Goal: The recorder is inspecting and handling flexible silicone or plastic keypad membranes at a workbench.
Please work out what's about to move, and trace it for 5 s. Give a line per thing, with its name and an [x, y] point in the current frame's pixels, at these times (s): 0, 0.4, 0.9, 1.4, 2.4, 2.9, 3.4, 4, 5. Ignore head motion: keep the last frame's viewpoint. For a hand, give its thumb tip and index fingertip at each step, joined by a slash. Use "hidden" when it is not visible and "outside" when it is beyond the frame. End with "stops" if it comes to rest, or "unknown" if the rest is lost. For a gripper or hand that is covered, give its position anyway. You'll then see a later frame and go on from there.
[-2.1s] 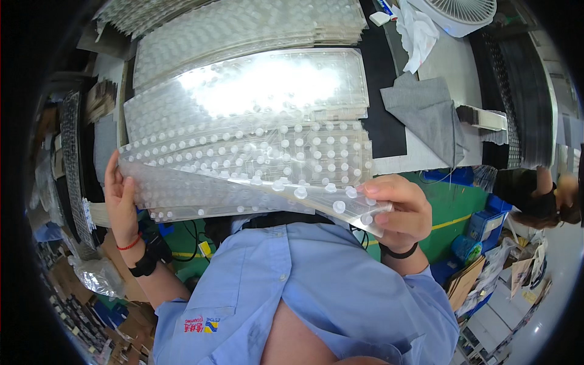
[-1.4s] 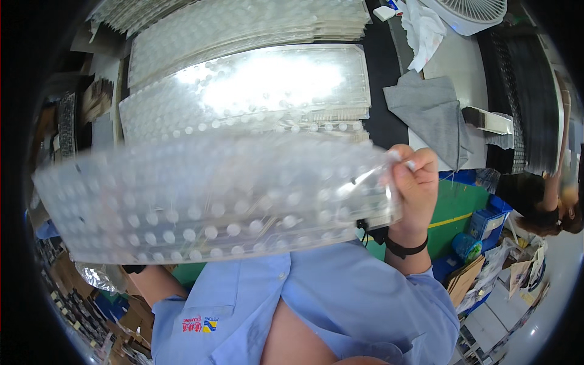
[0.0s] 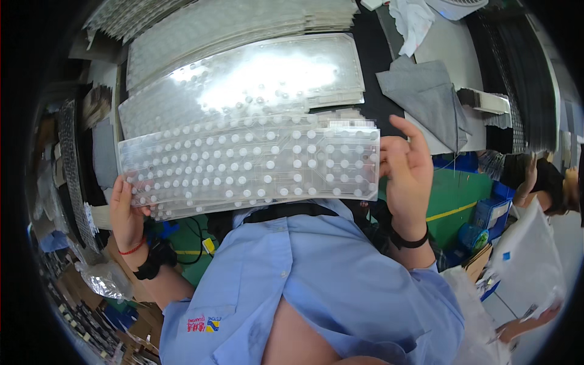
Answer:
translucent dotted keypad membrane: [251, 167] [251, 165] [249, 165] [250, 163] [245, 82] stops
translucent dotted keypad membrane: [237, 20] [237, 20] [237, 20] [237, 20] [232, 17] [246, 13] [210, 73] [248, 140] [236, 154]
right hand: [388, 146]/[389, 121] [374, 145]/[387, 116] [371, 145]/[387, 110] [374, 142]/[386, 108] outside outside [401, 54]/[390, 28] [365, 119]/[381, 83] [347, 169]/[342, 151]

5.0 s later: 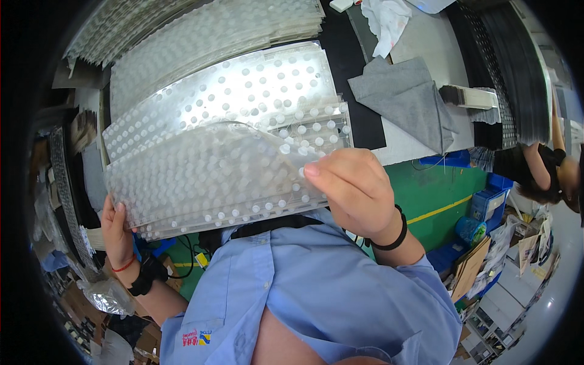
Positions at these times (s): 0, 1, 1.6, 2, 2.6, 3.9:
translucent dotted keypad membrane: [219, 173] [206, 202] [220, 192] [216, 193] [212, 195] [227, 261]
left hand: [121, 202]/[123, 185] [117, 222]/[119, 217] [114, 221]/[114, 203] [114, 220]/[114, 203] [114, 219]/[116, 203] [96, 256]/[93, 235]
right hand: [318, 190]/[307, 174] [314, 228]/[299, 222] [309, 192]/[309, 158] [304, 194]/[303, 161] [305, 204]/[290, 188] [373, 279]/[373, 282]

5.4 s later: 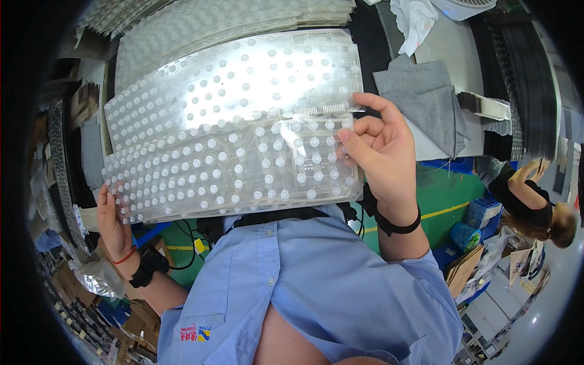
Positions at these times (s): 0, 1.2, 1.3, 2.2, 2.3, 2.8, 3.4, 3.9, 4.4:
translucent dotted keypad membrane: [233, 82] [229, 89] [231, 90] [234, 98] stops
translucent dotted keypad membrane: [233, 169] [239, 183] stops
left hand: [109, 196]/[111, 179] [113, 170]/[116, 156] [115, 166]/[117, 152] stops
right hand: [343, 136]/[354, 101] [361, 82]/[366, 53] [360, 64]/[356, 49] [353, 61]/[353, 68] [351, 61]/[352, 69] [345, 61]/[353, 72] [342, 66]/[350, 55] [339, 75]/[348, 58] [341, 78]/[352, 60]

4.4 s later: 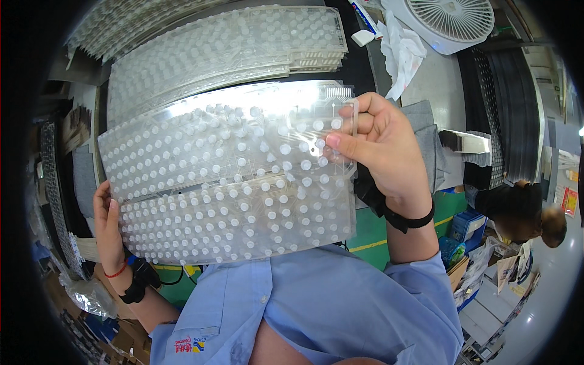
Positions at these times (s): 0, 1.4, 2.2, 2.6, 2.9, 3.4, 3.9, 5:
translucent dotted keypad membrane: [230, 141] [185, 144] [227, 214] stops
translucent dotted keypad membrane: [225, 44] [225, 44] [225, 44] [236, 46] [244, 46] [224, 158] [232, 178] [234, 179]
translucent dotted keypad membrane: hidden hidden hidden [231, 47] [239, 47] [195, 190] [221, 201] [229, 196]
left hand: [113, 201]/[111, 181] [99, 223]/[88, 199] [107, 226]/[100, 193] [107, 229]/[100, 200] [98, 228]/[92, 201] [82, 244]/[96, 206] [111, 228]/[103, 201] [108, 213]/[113, 213]
right hand: [331, 136]/[342, 115] [377, 137]/[381, 110] [357, 40]/[358, 35] [348, 33]/[351, 33] [366, 34]/[360, 16] [377, 171]/[373, 126] [370, 185]/[379, 155] [358, 189]/[363, 148]

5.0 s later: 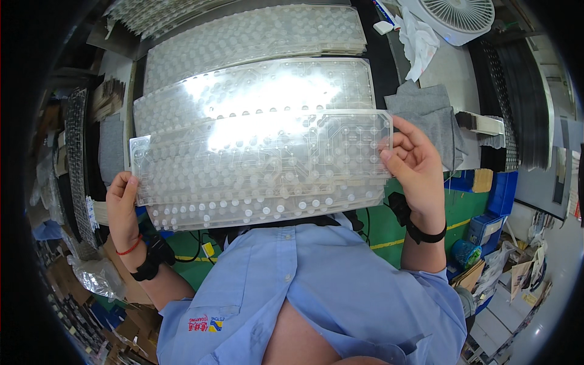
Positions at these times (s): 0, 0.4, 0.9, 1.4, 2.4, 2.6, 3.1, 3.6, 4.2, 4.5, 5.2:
translucent dotted keypad membrane: [263, 157] [261, 200] [261, 143] [263, 144] [255, 186] [257, 175] [259, 167] [258, 166] [270, 153] [257, 166] [228, 107]
translucent dotted keypad membrane: [263, 157] [257, 205] [257, 148] [267, 144] [266, 177] [267, 170] [266, 166] [268, 165] [258, 178] [263, 168] [223, 173]
left hand: [133, 177]/[137, 179] [108, 201]/[104, 193] [119, 172]/[124, 154] [135, 175]/[133, 164] [127, 189]/[128, 177] [126, 183]/[129, 172] [123, 170]/[130, 156] [125, 172]/[133, 163] unknown
right hand: [385, 154]/[388, 118] [412, 175]/[418, 158] [400, 129]/[387, 116] [385, 120]/[377, 126] [379, 170]/[385, 181] [376, 141]/[379, 145] [378, 119]/[377, 118] [378, 126]/[381, 100] [378, 128]/[383, 100] [377, 131]/[379, 107] [399, 72]/[390, 66]

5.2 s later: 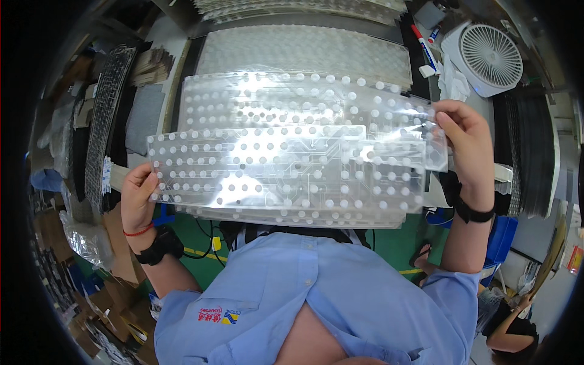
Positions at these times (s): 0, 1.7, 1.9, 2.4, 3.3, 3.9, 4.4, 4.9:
translucent dotted keypad membrane: [310, 111] [295, 111] stops
translucent dotted keypad membrane: [283, 170] [286, 189] stops
translucent dotted keypad membrane: [304, 50] [309, 56] [311, 54] [312, 54] [288, 118] [296, 172] [298, 179] [295, 173]
left hand: [153, 176]/[159, 165] [152, 168]/[158, 161] [153, 164]/[159, 156] [153, 168]/[160, 159] [132, 166]/[148, 152] [163, 171]/[164, 141] [168, 171]/[167, 150] [158, 169]/[165, 163]
right hand: [438, 116]/[431, 109] [414, 68]/[414, 66] [412, 66]/[412, 66] [414, 69]/[419, 67] [442, 138]/[433, 118] [421, 196]/[418, 167] [417, 196]/[429, 165] [421, 198]/[426, 168]

